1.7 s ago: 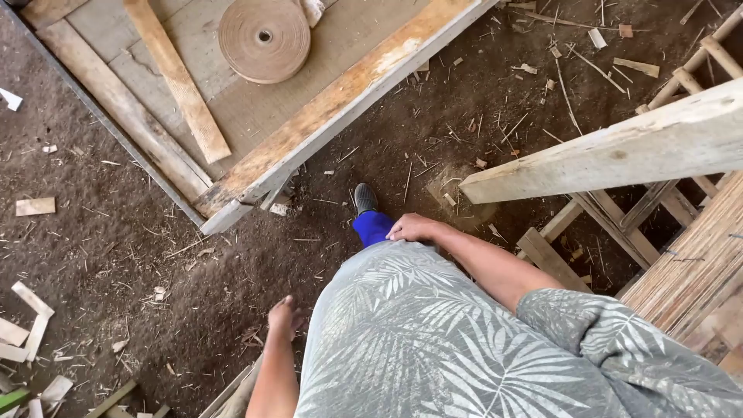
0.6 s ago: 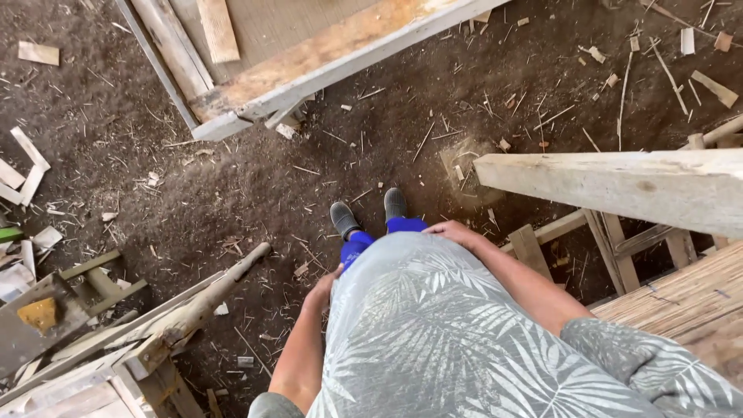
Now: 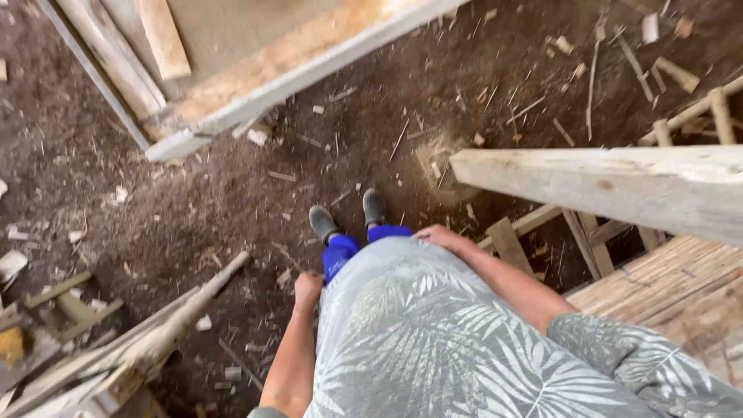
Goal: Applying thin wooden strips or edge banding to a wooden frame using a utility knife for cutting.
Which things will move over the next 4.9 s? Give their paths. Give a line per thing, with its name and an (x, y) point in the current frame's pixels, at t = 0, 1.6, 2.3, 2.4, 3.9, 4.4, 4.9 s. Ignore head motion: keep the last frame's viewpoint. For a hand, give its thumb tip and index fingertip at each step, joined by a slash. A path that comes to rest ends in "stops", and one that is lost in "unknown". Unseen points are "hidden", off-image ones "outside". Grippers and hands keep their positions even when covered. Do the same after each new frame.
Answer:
right hand: (412, 243)/(407, 239) (438, 25)/(437, 25) outside/(454, 4) outside/(458, 2) outside outside (400, 24)/(399, 25)

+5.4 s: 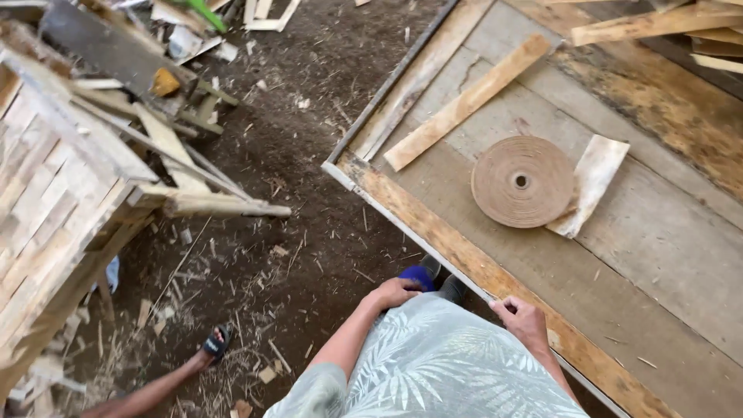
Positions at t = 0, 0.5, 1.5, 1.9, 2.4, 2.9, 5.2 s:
left hand: (423, 296)/(423, 293) (371, 257)/(364, 255) (321, 219)/(324, 216) (295, 189)/(294, 190) (254, 165)/(256, 167) (259, 147)/(258, 150) unknown
right hand: (493, 305)/(499, 318) (458, 267)/(457, 267) (395, 214)/(397, 211) (371, 181)/(374, 180) (369, 165)/(373, 168) (362, 153)/(362, 158) (237, 77)/(236, 78)

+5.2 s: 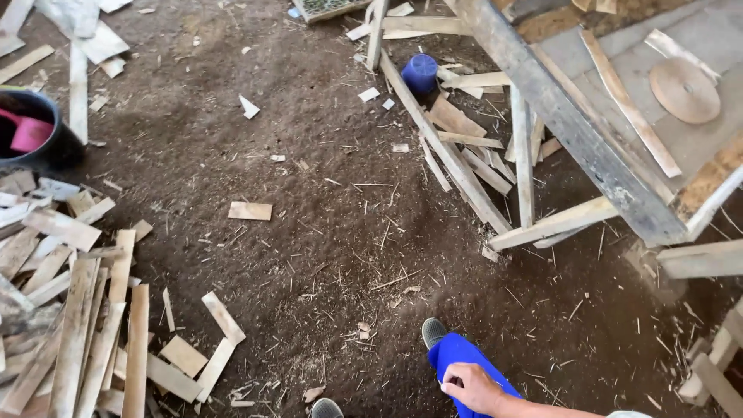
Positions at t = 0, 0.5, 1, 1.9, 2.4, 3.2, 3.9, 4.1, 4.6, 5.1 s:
yellow-brown sponge: hidden hidden (392, 340) (613, 177) (622, 177) (595, 115) (543, 104) (528, 101) (525, 89) (509, 58)
right hand: (443, 386)/(447, 388) (469, 377)/(475, 380) (572, 291)/(572, 288) (681, 193)/(660, 178) (676, 191)/(656, 177) (610, 121)/(599, 111) (569, 97)/(559, 83) (560, 90)/(549, 75) (544, 79)/(537, 64) (532, 61)/(525, 47)

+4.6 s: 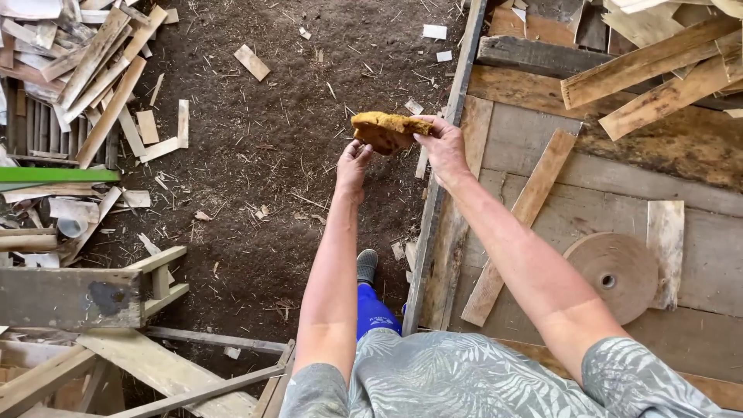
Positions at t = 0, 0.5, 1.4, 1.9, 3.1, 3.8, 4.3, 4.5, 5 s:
yellow-brown sponge: (388, 131) (404, 92) (493, 20) (493, 28) (502, 31) (479, 30) stops
left hand: (373, 144)/(366, 135) (376, 119)/(367, 109) (448, 34)/(438, 19) (442, 39)/(424, 35) (447, 39)/(435, 41) (351, 338)/(342, 336) outside/(363, 414) (387, 405)/(389, 391) (454, 372)/(454, 335)
right hand: (409, 136)/(411, 117) (426, 111)/(434, 92) (506, 45)/(515, 40) (518, 42)/(522, 47) (528, 52)/(548, 27) (439, 276)/(429, 249) (502, 396)/(484, 388) (511, 417)/(495, 406) (517, 417)/(506, 399)

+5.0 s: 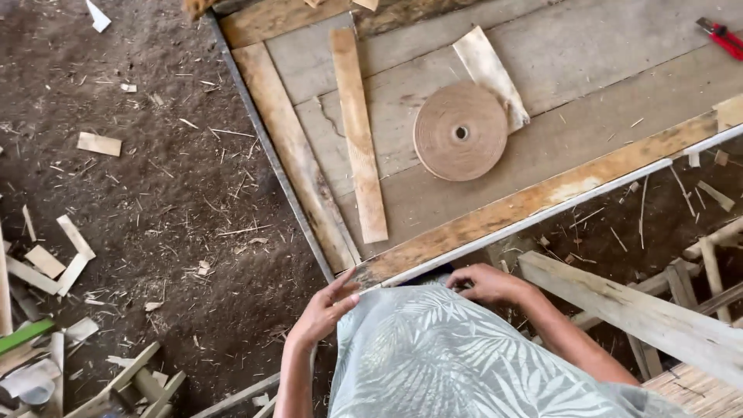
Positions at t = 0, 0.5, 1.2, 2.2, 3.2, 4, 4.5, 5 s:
red utility knife: (723, 38) (723, 38) (723, 38) (720, 28) (590, 53) (525, 103) (531, 148) (525, 159)
large roll of brown tape: (461, 132) (461, 132) (461, 132) (461, 132) (461, 129) (447, 113) (441, 109) (441, 109)
short pale veneer piece: (492, 77) (492, 77) (492, 77) (492, 77) (545, 31) (552, 42) stops
left hand: (358, 297)/(354, 266) (430, 224)/(413, 202) (442, 186)/(415, 164) (432, 166)/(403, 168) (503, 164)/(466, 132) (492, 147)/(448, 116) (493, 163)/(484, 169) (491, 159)/(483, 166)
right hand: (461, 298)/(447, 290) (531, 135)/(538, 117) (646, 106)/(662, 87) (707, 34)/(712, 22) (577, 69)/(585, 50) (518, 118)/(509, 108) (520, 170)/(513, 154) (514, 178)/(506, 160)

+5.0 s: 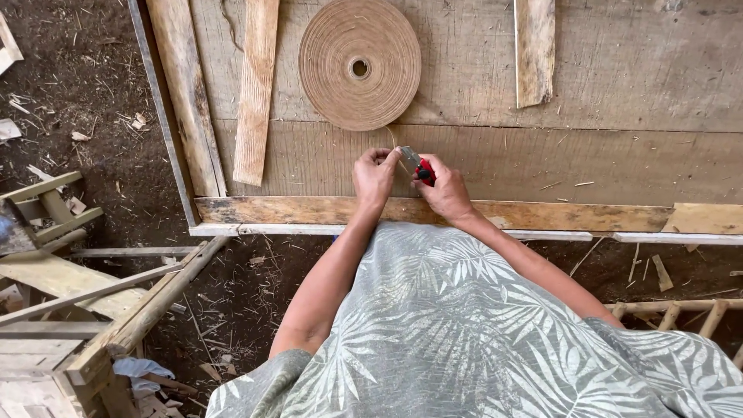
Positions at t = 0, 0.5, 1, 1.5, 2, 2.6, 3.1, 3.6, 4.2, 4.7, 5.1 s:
red utility knife: (423, 171) (426, 161) (411, 158) (410, 159) (413, 161) (449, 153) (459, 147) (459, 147) (459, 147) (459, 147) hidden
short strip of brown tape: hidden hidden hidden hidden hidden (387, 147) (387, 145) (393, 176) (335, 168) (233, 17) outside
left hand: (399, 152)/(393, 155) (389, 155)/(384, 156) (389, 155)/(384, 157) (388, 155)/(384, 156) (389, 158)/(387, 156) (390, 162)/(385, 158) (392, 169)/(390, 165) (383, 177)/(378, 168) (306, 181)/(308, 157) (134, 72)/(111, 38) outside
right hand: (414, 183)/(414, 160) (425, 171)/(420, 142) (422, 168)/(407, 146) (427, 163)/(408, 148) (431, 164)/(412, 149) (451, 154)/(436, 136) (412, 164)/(388, 151) (407, 170)/(402, 173) (361, 159)/(361, 145) (249, 8)/outside outside

